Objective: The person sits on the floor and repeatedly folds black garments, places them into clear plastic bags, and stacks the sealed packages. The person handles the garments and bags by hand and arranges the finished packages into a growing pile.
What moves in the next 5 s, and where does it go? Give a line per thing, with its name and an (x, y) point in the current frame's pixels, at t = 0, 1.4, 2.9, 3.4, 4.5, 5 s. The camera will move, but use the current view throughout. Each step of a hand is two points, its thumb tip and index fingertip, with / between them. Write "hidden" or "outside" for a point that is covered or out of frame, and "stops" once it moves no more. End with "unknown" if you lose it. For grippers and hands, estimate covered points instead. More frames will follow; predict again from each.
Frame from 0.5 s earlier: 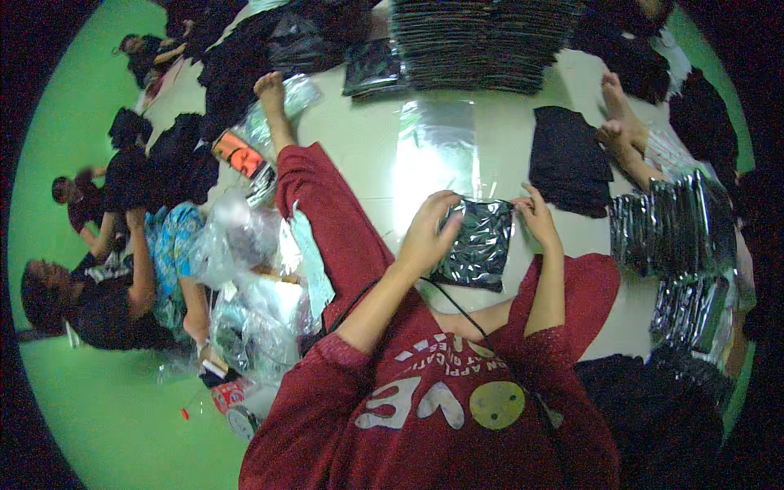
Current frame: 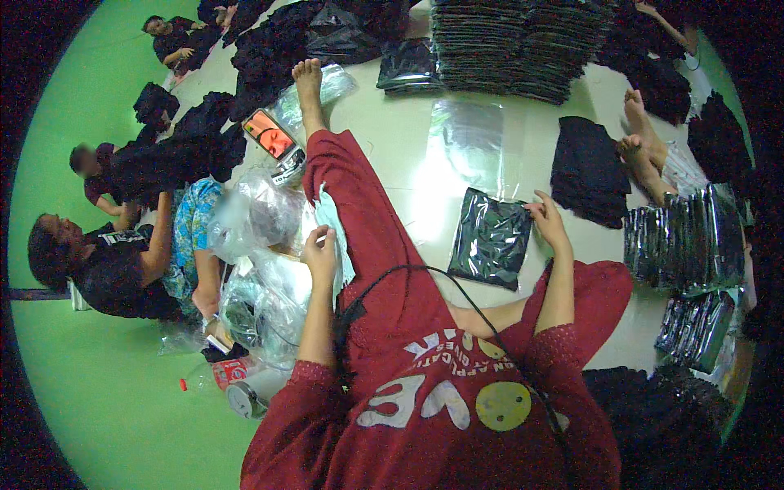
left hand: (330, 230)/(326, 228) (361, 243)/(353, 238) (358, 239)/(354, 238) (359, 243)/(354, 239) (355, 239)/(354, 239) (353, 239)/(354, 241)

